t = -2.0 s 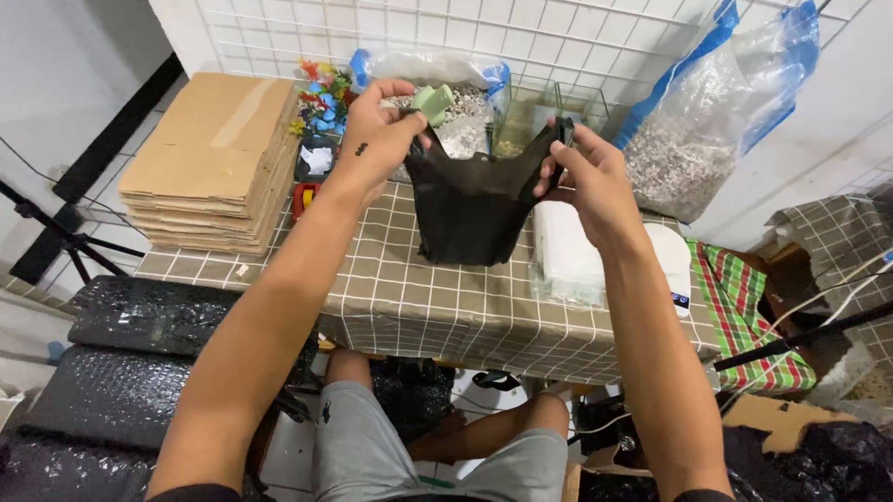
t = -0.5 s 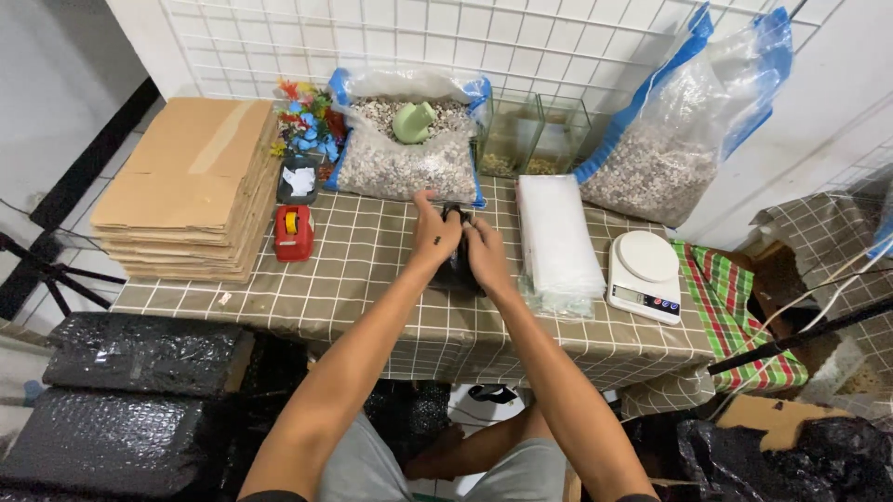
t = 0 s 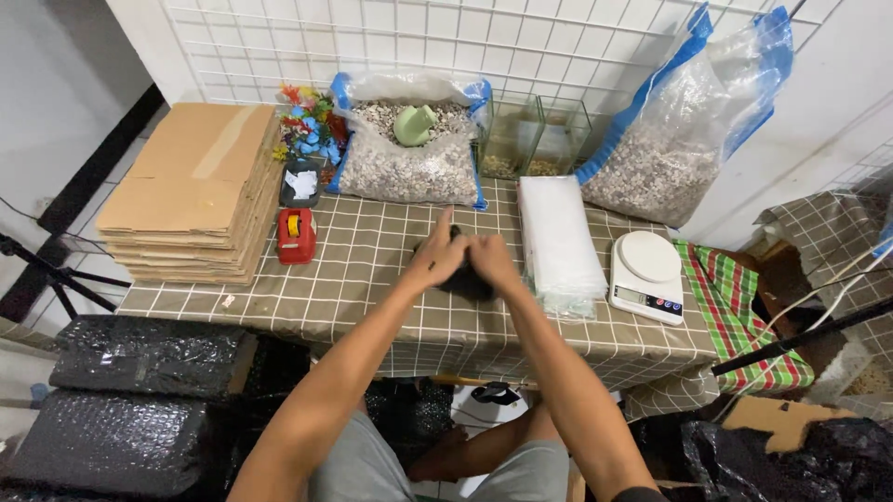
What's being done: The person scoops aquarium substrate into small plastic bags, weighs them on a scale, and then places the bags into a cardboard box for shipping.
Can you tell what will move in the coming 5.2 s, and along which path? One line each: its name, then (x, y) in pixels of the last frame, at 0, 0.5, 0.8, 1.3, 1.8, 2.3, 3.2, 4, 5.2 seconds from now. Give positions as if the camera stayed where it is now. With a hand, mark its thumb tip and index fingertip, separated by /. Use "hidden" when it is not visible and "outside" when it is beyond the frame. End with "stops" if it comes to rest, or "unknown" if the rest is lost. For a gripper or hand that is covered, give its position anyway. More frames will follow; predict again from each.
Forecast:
black plastic bag: (462, 276) (456, 265) (459, 267) (455, 266) (454, 203) (437, 216) (448, 212) stops
brown cardboard box: (190, 165) (190, 165) (190, 165) (190, 165) (190, 165) (190, 165) (164, 127) (463, 254) (447, 254)
left hand: (468, 237)/(454, 206) (462, 247)/(452, 262) (439, 259)/(441, 233) (442, 248)/(429, 242) (426, 224)/(430, 212) (318, 190)/(319, 181) outside/(0, 85) (411, 251)/(404, 222) (402, 255)/(368, 198)
right hand: (470, 238)/(472, 255) (460, 243)/(465, 243) (468, 254)/(474, 262) (469, 247)/(486, 250) (480, 225)/(482, 223) (431, 238)/(429, 212) (408, 283)/(426, 241) (509, 263)/(527, 217) (497, 253)/(537, 200)

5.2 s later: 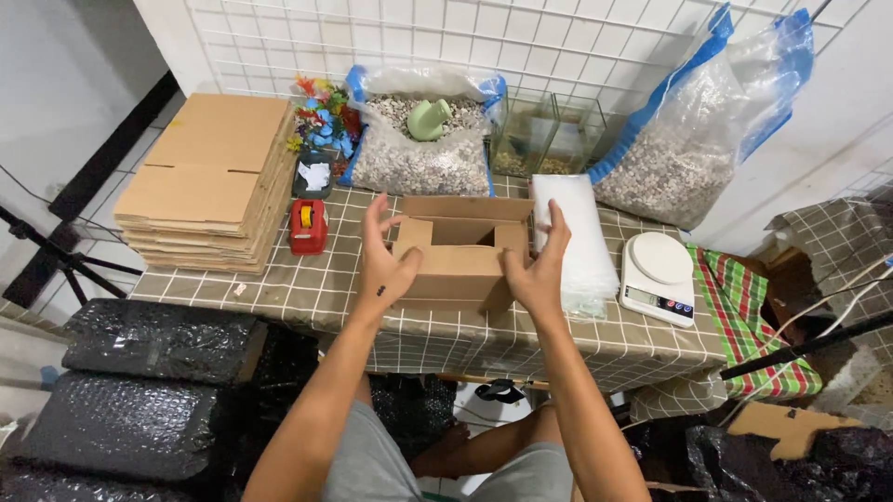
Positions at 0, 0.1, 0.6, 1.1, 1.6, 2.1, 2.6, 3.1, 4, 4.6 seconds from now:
brown cardboard box: (460, 254) (461, 253) (459, 258) (459, 259) (460, 260) (461, 261) (461, 261) (382, 275) (119, 489) (289, 385)
left hand: (416, 254)/(383, 195) (416, 252)/(404, 186) (406, 242)/(416, 209) (416, 249)/(408, 209) (402, 236)/(403, 206) (403, 235)/(408, 206) (406, 240)/(414, 221) (296, 263)/(306, 244) outside (122, 425)/(152, 368)
right hand: (511, 255)/(554, 202) (515, 253)/(543, 196) (517, 249)/(519, 223) (521, 253)/(506, 228) (522, 257)/(506, 232) (518, 261)/(503, 233) (516, 265)/(504, 239) (442, 271)/(429, 240) (197, 428)/(156, 390) (349, 391)/(352, 338)

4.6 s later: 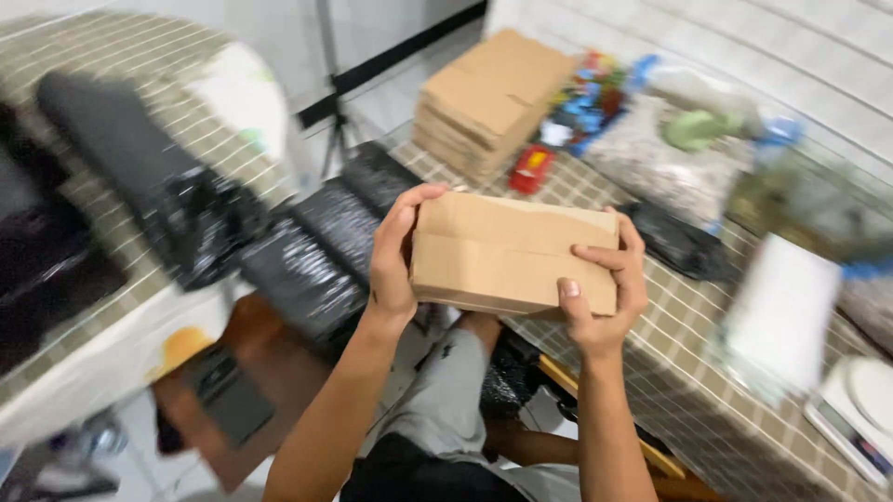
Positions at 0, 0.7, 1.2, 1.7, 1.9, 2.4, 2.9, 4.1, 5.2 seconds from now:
brown cardboard box: (512, 255) (678, 275) (673, 270) (668, 271) (668, 272) (668, 275) (670, 274) (672, 273) (666, 278)
left hand: (410, 209)/(438, 187) (635, 238)/(663, 203) (632, 230)/(657, 199) (620, 197)/(632, 178) (562, 181)/(559, 165) (530, 164)/(519, 175) (531, 167)/(518, 175) (541, 179)/(538, 183) (580, 225)/(601, 201)
right hand: (559, 284)/(578, 249) (719, 303)/(729, 300) stops

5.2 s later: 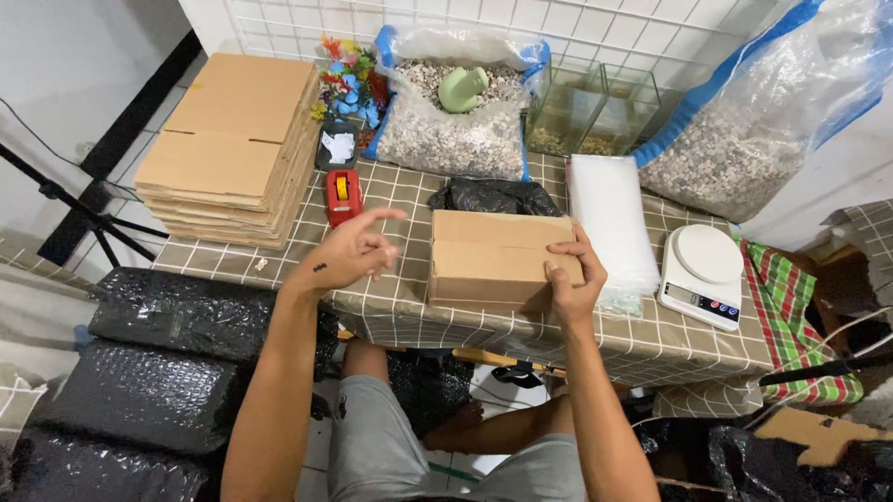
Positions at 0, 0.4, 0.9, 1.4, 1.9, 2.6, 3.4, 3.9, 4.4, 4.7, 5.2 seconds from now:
brown cardboard box: (500, 258) (499, 263) (500, 263) (500, 261) (500, 260) (501, 262) (501, 261) (501, 261) (501, 259) (505, 258) (507, 234)
left hand: (394, 253)/(403, 216) (420, 250)/(430, 221) (427, 248)/(431, 222) (436, 248)/(431, 221) (438, 245)/(424, 222) (428, 243)/(434, 258) (433, 251)/(425, 275) (445, 240)/(423, 260) (438, 249)/(418, 255) (403, 226)/(402, 246) (337, 200)/(338, 205)

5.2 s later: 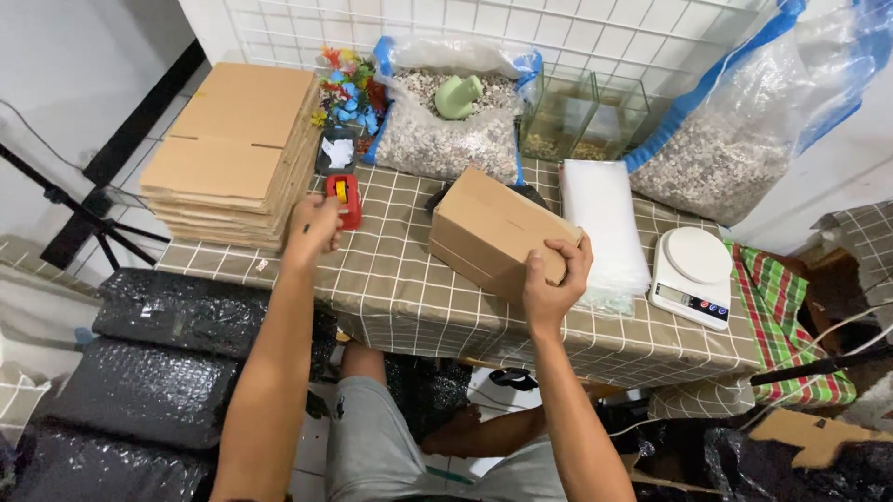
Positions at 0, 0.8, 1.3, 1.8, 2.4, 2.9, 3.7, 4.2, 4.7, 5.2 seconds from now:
left hand: (336, 204)/(337, 208) (345, 198)/(336, 204) (344, 197)/(346, 208) (347, 193)/(351, 204) (354, 217)/(350, 218) (352, 232)/(353, 233) (558, 223)/(559, 222) (561, 229)/(562, 229) (556, 231)/(552, 211) (552, 242)/(555, 241)
right hand: (537, 252)/(552, 245) (533, 252)/(547, 247) (532, 250)/(544, 245) (531, 249)/(545, 245) (532, 250)/(545, 245) (531, 250)/(545, 245) (562, 252)/(560, 243) (559, 224)/(561, 219) (589, 224)/(589, 223) (584, 248)/(582, 251)

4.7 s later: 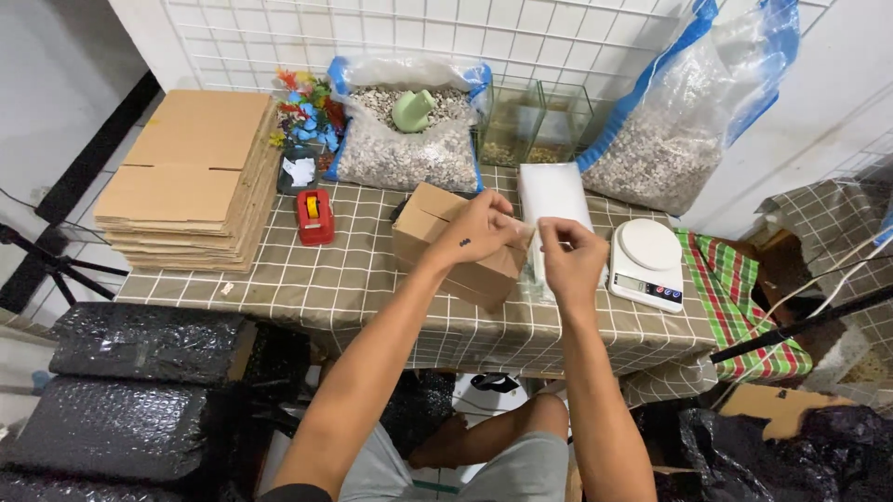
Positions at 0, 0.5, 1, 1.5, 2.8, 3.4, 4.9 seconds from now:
left hand: (514, 232)/(510, 214) (512, 243)/(515, 242) stops
right hand: (543, 224)/(543, 223) (542, 247)/(541, 250) (544, 246)/(539, 246) (542, 247)/(536, 247) (532, 258)/(520, 260) (532, 259)/(520, 260) (519, 262)/(523, 276)

